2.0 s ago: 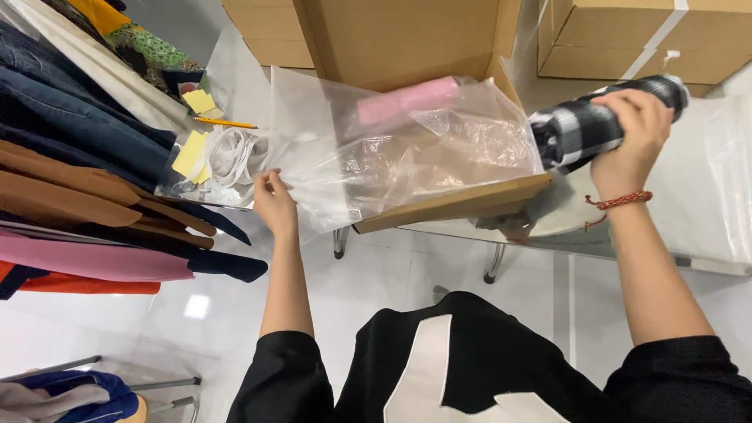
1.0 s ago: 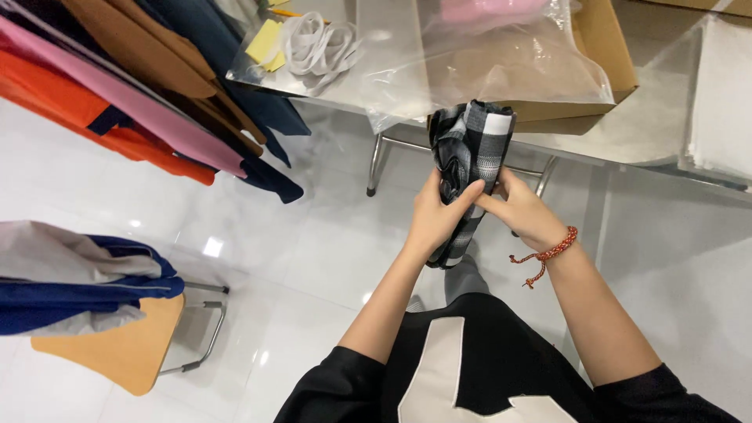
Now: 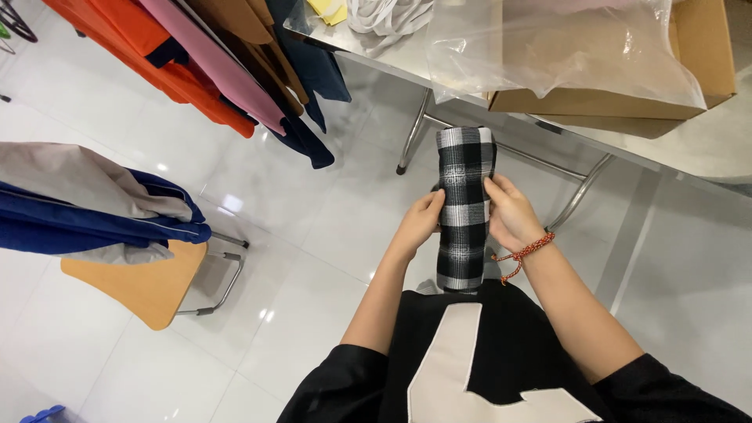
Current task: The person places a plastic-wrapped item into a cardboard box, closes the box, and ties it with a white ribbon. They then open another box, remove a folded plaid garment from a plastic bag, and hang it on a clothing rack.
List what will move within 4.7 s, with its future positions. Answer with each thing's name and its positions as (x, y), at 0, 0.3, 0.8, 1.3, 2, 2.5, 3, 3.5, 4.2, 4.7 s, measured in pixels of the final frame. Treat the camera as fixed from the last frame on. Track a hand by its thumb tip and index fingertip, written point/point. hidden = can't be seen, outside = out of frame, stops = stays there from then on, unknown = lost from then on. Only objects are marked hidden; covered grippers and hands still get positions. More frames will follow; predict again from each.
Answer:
black and white plaid shorts: (463, 209) (460, 217) (447, 213) (446, 216) (460, 206) (465, 203) (463, 212) (476, 227) (474, 229) (463, 229)
left hand: (447, 189)/(449, 195) (457, 189)/(454, 197) (435, 189)/(430, 180) (424, 190)/(430, 197) (439, 198)/(441, 191) (447, 191)/(446, 196) (443, 177)/(442, 187) (477, 198)/(459, 197) (457, 208)/(461, 203) (460, 188)/(464, 208)
right hand: (484, 178)/(481, 175) (478, 184)/(486, 175) (458, 203)/(463, 185) (446, 209)/(453, 183) (461, 196)/(463, 170) (461, 202)/(475, 168) (454, 207)/(464, 175) (464, 199)/(462, 191) (461, 208)/(464, 197) (459, 205)/(462, 178)

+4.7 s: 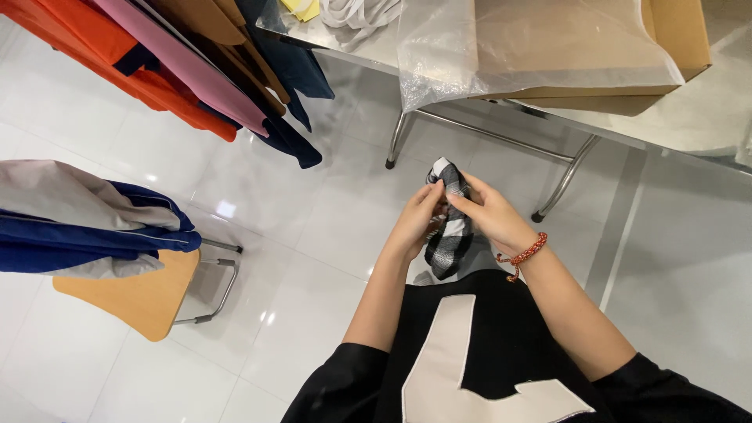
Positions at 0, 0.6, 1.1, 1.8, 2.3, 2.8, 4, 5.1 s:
black and white plaid shorts: (450, 221) (461, 201) (456, 197) (350, 157) (178, 127) (33, 115) (122, 101) (143, 111)
black plastic hanger: hidden hidden hidden hidden hidden outside (159, 2) (218, 48)
left hand: (444, 180)/(450, 199) (452, 185)/(440, 145) (457, 195)/(441, 145) (358, 191)/(342, 154) (145, 128)/(130, 120) outside (66, 73)/(57, 65) (111, 74)/(99, 69)
right hand: (444, 197)/(446, 170) (459, 186)/(466, 155) (462, 186)/(465, 152) (362, 146)/(345, 119) (196, 103)/(143, 60) outside (177, 0)/outside (213, 25)/(200, 37)

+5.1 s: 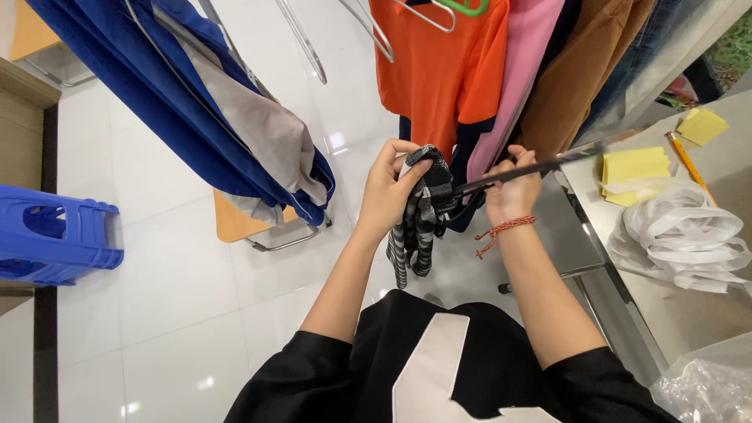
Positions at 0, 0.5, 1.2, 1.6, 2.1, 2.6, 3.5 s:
black and white plaid shorts: (422, 211) (439, 212) (432, 210) (459, 213) (458, 206) (473, 208) (437, 102)
black plastic hanger: (517, 173) (511, 148) (445, 162) (445, 143) (449, 133) (454, 106) outside
left hand: (432, 163)/(426, 149) (354, 156)/(357, 159) (359, 172)/(354, 146) (378, 150)/(384, 146) (413, 134)/(412, 132) (425, 109)/(438, 77) (388, 101)/(398, 62)
right hand: (535, 152)/(511, 149) (552, 129)/(529, 138) (448, 171)/(441, 144) (501, 171)/(493, 144) (515, 175)/(514, 164) (546, 222)/(524, 192) (468, 16)/(462, 3)

